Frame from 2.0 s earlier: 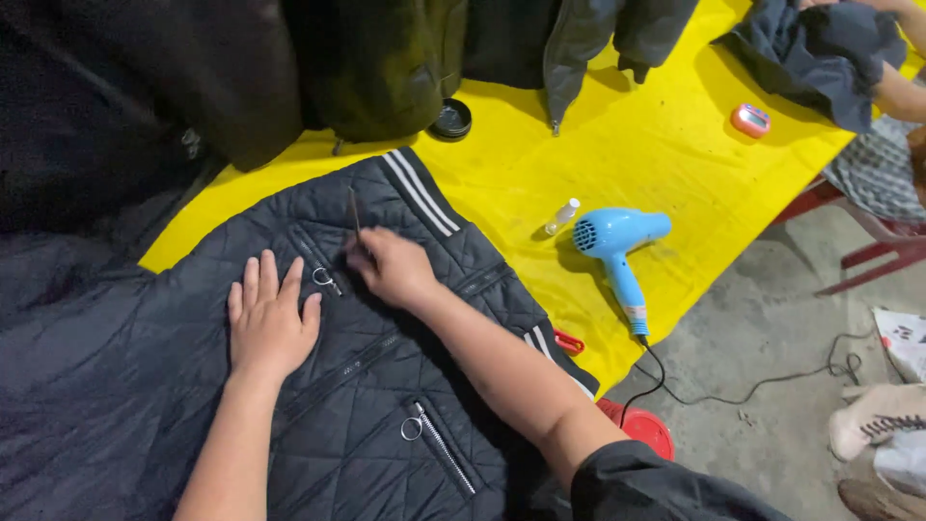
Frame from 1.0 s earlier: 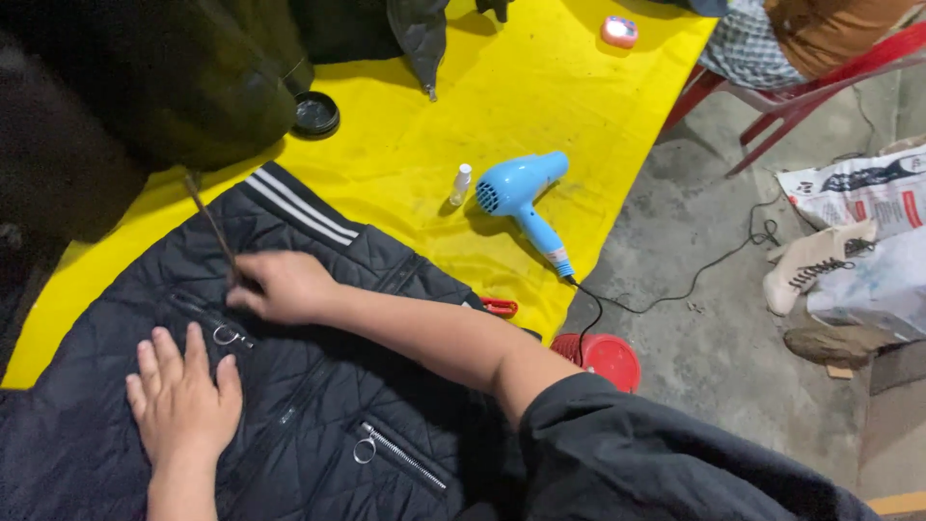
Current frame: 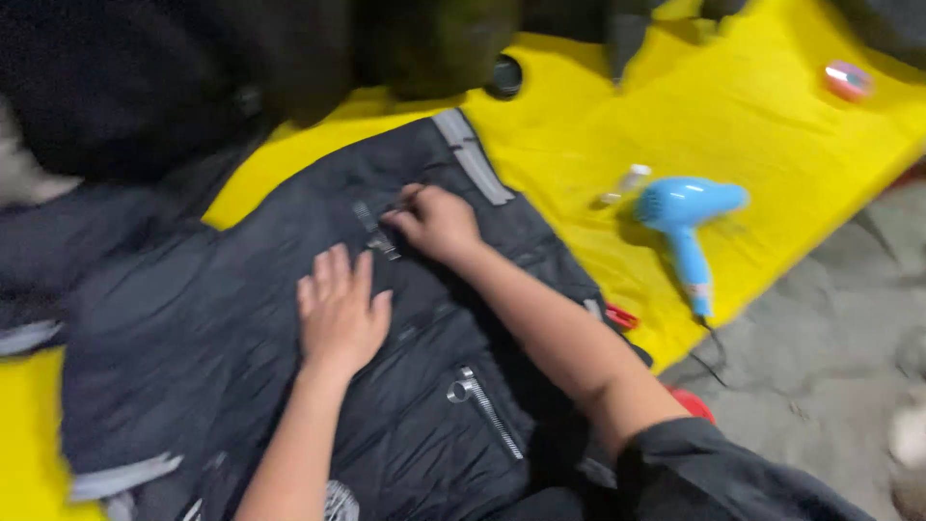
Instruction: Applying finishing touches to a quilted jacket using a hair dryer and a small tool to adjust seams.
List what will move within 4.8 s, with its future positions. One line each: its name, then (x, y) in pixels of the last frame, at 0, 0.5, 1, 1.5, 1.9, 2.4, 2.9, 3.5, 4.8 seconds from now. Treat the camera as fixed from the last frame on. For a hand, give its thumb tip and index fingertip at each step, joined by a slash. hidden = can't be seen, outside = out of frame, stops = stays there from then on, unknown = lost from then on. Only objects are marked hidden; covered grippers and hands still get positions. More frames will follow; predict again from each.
blue hair dryer: (680, 217) (680, 217) (680, 217) (680, 217) (680, 217) (680, 217) (682, 208) (740, 185) (553, 175)
thin stick with cloth tip: (408, 185) (351, 188) (328, 230) (280, 270) (375, 257) (418, 317) stops
left hand: (386, 295)/(364, 255) (383, 297)/(364, 257) (382, 301)/(365, 265) (378, 300)/(359, 264) (372, 308)/(355, 269) (359, 302)/(361, 291) (381, 327)/(367, 300) (380, 293)/(382, 277) (403, 292)/(376, 250)
right hand: (387, 218)/(405, 215) (393, 253)/(401, 243) (371, 259)/(372, 245) (370, 234)/(382, 227) (455, 233)/(458, 241) (536, 252)/(533, 235) (652, 278)/(697, 241) (733, 273)/(714, 248) (546, 246)/(531, 241)

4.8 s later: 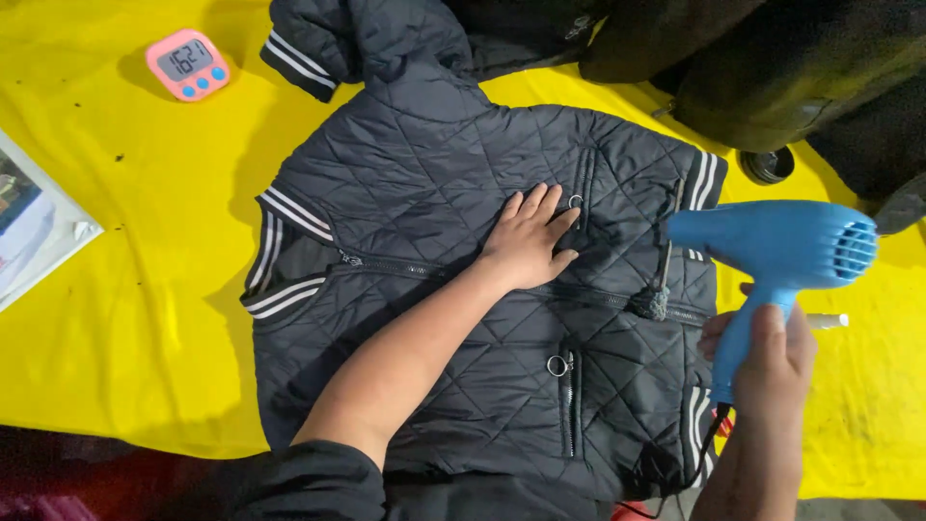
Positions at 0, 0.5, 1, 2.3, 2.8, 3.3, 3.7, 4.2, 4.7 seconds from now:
blue hair dryer: (776, 260) (737, 259) (697, 276) (757, 256) (734, 247) (715, 277) (675, 342) outside (882, 366)
left hand: (576, 253)/(577, 206) (567, 222)/(574, 202) (536, 178)/(553, 174) (526, 174)/(545, 174) (529, 175)/(546, 174) (534, 181)/(551, 178) (573, 226)/(577, 208) (582, 279)/(580, 229) (592, 249)/(581, 194)
right hand: (771, 306)/(742, 294) (734, 309)/(708, 305) (700, 333)/(670, 325) (748, 299)/(726, 304) (726, 300)/(699, 290) (707, 331)/(690, 338) (684, 397)/(682, 388) outside (822, 375)/(870, 393)

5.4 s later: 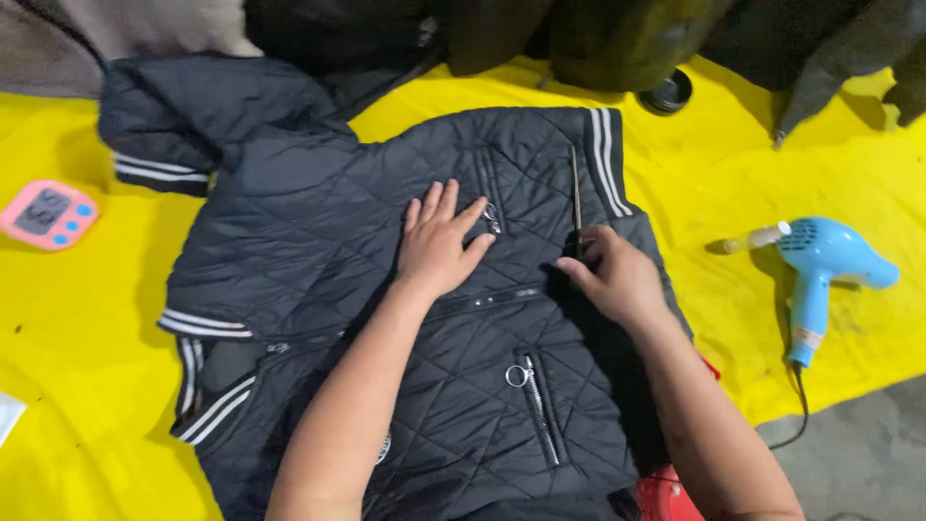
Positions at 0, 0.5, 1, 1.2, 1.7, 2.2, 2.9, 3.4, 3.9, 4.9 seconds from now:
thin stick with cloth tip: (577, 210) (534, 155) (548, 117) (552, 155) (566, 150) (540, 177) (581, 172) (601, 154) (592, 161) (574, 119)
right hand: (558, 264)/(583, 236) (486, 213)/(507, 209) (482, 167)/(501, 160) (489, 207)/(508, 196) (502, 195)/(517, 188) (491, 205)/(509, 200) (535, 187)/(553, 186) (539, 190)/(556, 193) (530, 193)/(542, 190) (521, 159)/(532, 153)

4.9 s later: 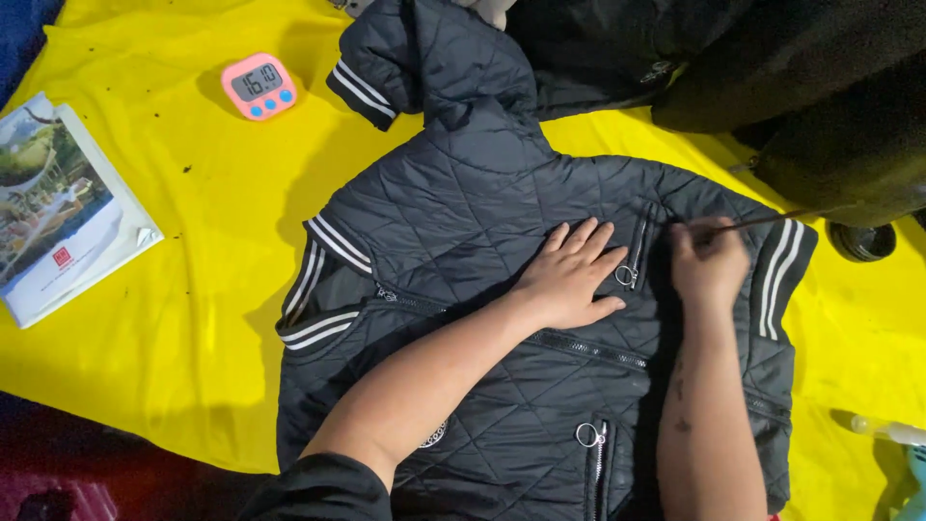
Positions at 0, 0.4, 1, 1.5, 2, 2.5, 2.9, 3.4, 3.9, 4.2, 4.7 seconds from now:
thin stick with cloth tip: (760, 220) (704, 222) (746, 225) (741, 224) (729, 222) (729, 223) (709, 231) (709, 233) (714, 228) (788, 224) (770, 228)
right hand: (678, 230)/(692, 230) (652, 232)/(668, 224) (676, 233)/(697, 227) (674, 234)/(686, 226) (652, 233)/(671, 226) (643, 245)/(657, 236) (639, 248)/(652, 241) (656, 245)/(667, 243) (663, 243)/(673, 244) (714, 250)/(729, 249) (707, 240)/(716, 237)

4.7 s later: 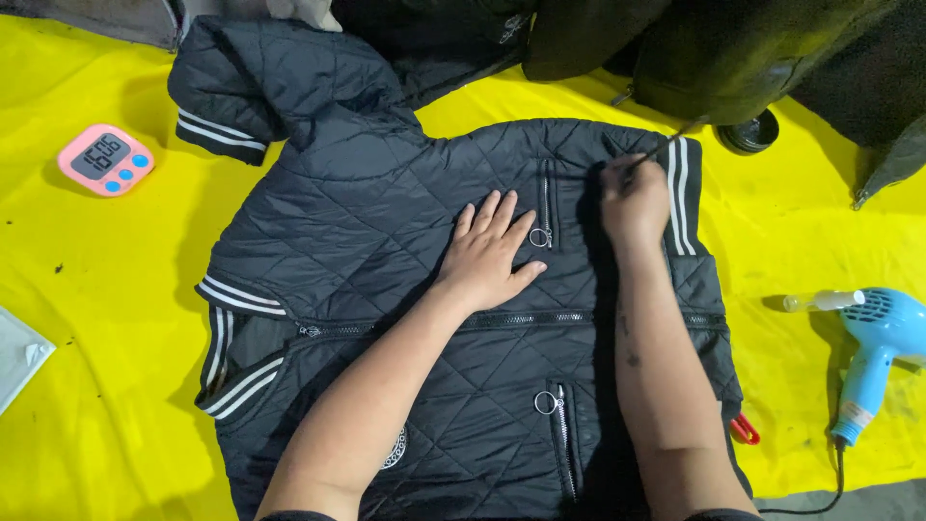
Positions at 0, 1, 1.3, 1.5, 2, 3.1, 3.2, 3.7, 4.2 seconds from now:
thin stick with cloth tip: (658, 149) (642, 159) (607, 170) (605, 170) (619, 106) (666, 152) (712, 146) (679, 188) (681, 232)
left hand: (543, 264)/(531, 213) (542, 266)/(530, 214) (542, 210)/(542, 177) (553, 195)/(549, 154) (547, 201)/(536, 159) (540, 196)/(536, 157) (538, 194)/(536, 156) (528, 189)/(523, 186) (529, 294)/(527, 249)
right hand: (609, 177)/(615, 172) (593, 179)/(607, 166) (565, 191)/(580, 173) (577, 182)/(598, 179) (612, 144)/(622, 130) (630, 153)/(645, 152) (633, 160)/(649, 160) (612, 189)/(625, 188) (611, 240)/(620, 238)

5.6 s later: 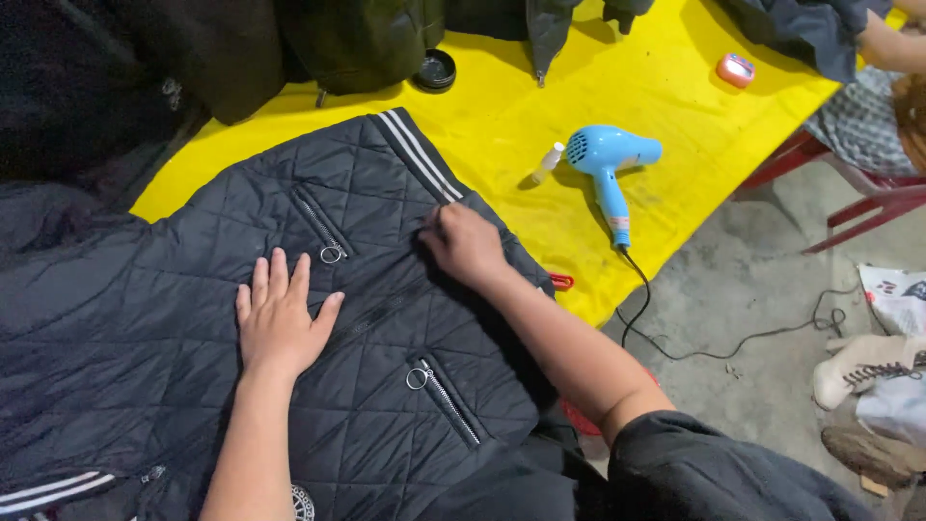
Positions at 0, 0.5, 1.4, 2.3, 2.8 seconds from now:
thin stick with cloth tip: (437, 220) (437, 225) (338, 257) (338, 281) (220, 266)
left hand: (339, 296)/(305, 261) (339, 295)/(303, 260) (313, 293)/(300, 255) (343, 301)/(318, 264) (282, 257)/(282, 256)
right hand: (424, 239)/(438, 228) (423, 245)/(438, 237) (332, 292)/(335, 277) (346, 305)/(335, 279) (364, 334)/(368, 284)

